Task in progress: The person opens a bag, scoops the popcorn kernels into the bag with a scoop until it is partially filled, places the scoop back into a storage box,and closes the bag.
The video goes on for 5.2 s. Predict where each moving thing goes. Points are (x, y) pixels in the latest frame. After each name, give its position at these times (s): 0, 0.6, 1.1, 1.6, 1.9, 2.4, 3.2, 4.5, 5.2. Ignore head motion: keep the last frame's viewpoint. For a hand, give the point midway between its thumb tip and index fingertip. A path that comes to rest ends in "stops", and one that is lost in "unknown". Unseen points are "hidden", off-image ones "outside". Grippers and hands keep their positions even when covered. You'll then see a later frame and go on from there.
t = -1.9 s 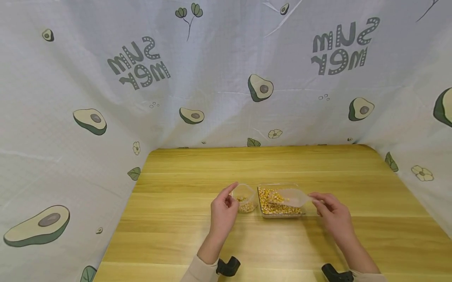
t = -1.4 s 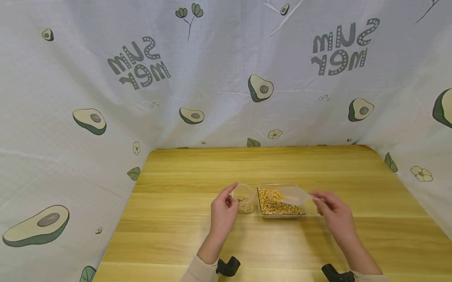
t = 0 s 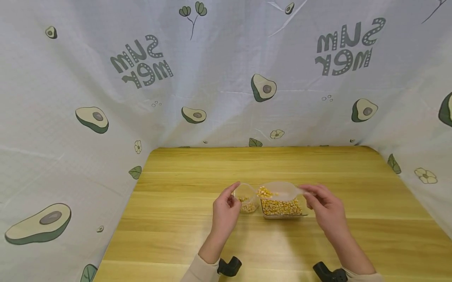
translucent plastic scoop: (280, 191) (272, 189) (266, 189) (268, 189) (267, 190) (269, 192) (288, 197) (296, 202) (296, 200)
right hand: (312, 192) (301, 189) (296, 189) (296, 186) (296, 188) (298, 192) (318, 203) (326, 206) (324, 204)

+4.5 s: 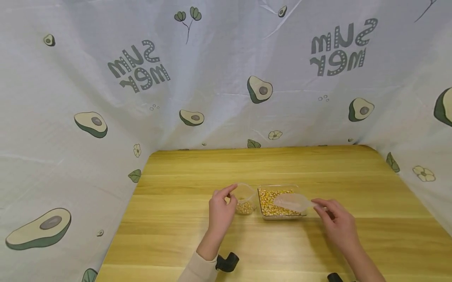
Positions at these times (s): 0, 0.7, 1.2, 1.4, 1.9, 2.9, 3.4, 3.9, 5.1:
translucent plastic scoop: (294, 202) (294, 200) (290, 200) (289, 200) (285, 199) (285, 199) (285, 199) (289, 199) (284, 193)
right hand: (324, 206) (322, 204) (317, 205) (315, 205) (312, 202) (314, 202) (313, 203) (318, 202) (314, 196)

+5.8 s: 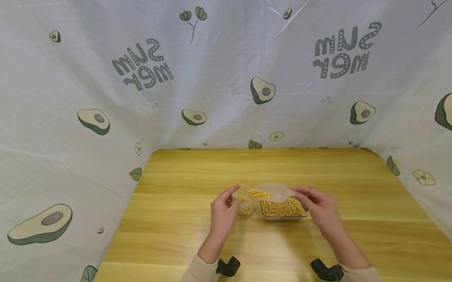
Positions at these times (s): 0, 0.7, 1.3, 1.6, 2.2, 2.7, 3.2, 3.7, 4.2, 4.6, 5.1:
translucent plastic scoop: (273, 193) (265, 189) (264, 190) (265, 190) (266, 190) (265, 191) (266, 193) (269, 195) (285, 195) (292, 199) (299, 203)
right hand: (303, 193) (296, 189) (293, 186) (295, 185) (295, 187) (296, 192) (297, 196) (302, 199) (316, 201) (324, 203) (328, 203)

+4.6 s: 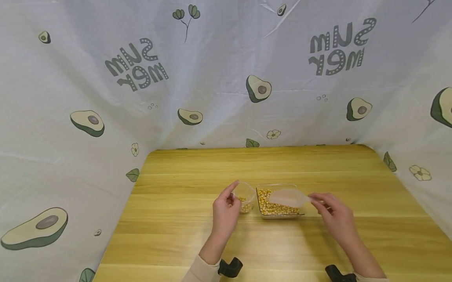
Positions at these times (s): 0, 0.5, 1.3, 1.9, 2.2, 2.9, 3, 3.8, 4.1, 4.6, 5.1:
right hand: (321, 201) (325, 201) (316, 203) (310, 207) (309, 206) (309, 204) (309, 204) (312, 204) (313, 204) (314, 203) (317, 200)

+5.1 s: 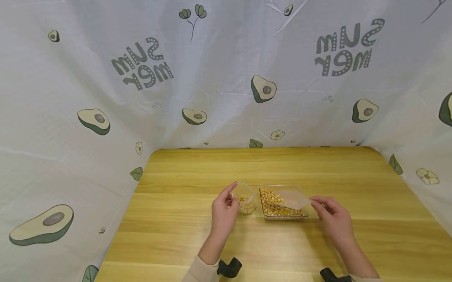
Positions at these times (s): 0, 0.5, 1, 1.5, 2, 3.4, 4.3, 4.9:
translucent plastic scoop: (291, 199) (290, 197) (286, 193) (280, 192) (273, 191) (264, 190) (266, 191) (271, 194)
right hand: (322, 202) (321, 199) (317, 194) (311, 193) (304, 191) (291, 190) (297, 192) (303, 196)

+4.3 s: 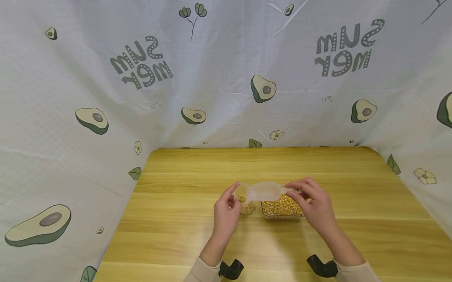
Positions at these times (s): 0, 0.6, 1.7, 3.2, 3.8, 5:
translucent plastic scoop: (266, 191) (271, 194) (292, 199) (292, 199) (286, 200) (284, 199)
right hand: (296, 192) (303, 196) (322, 202) (317, 206) (311, 206) (309, 202)

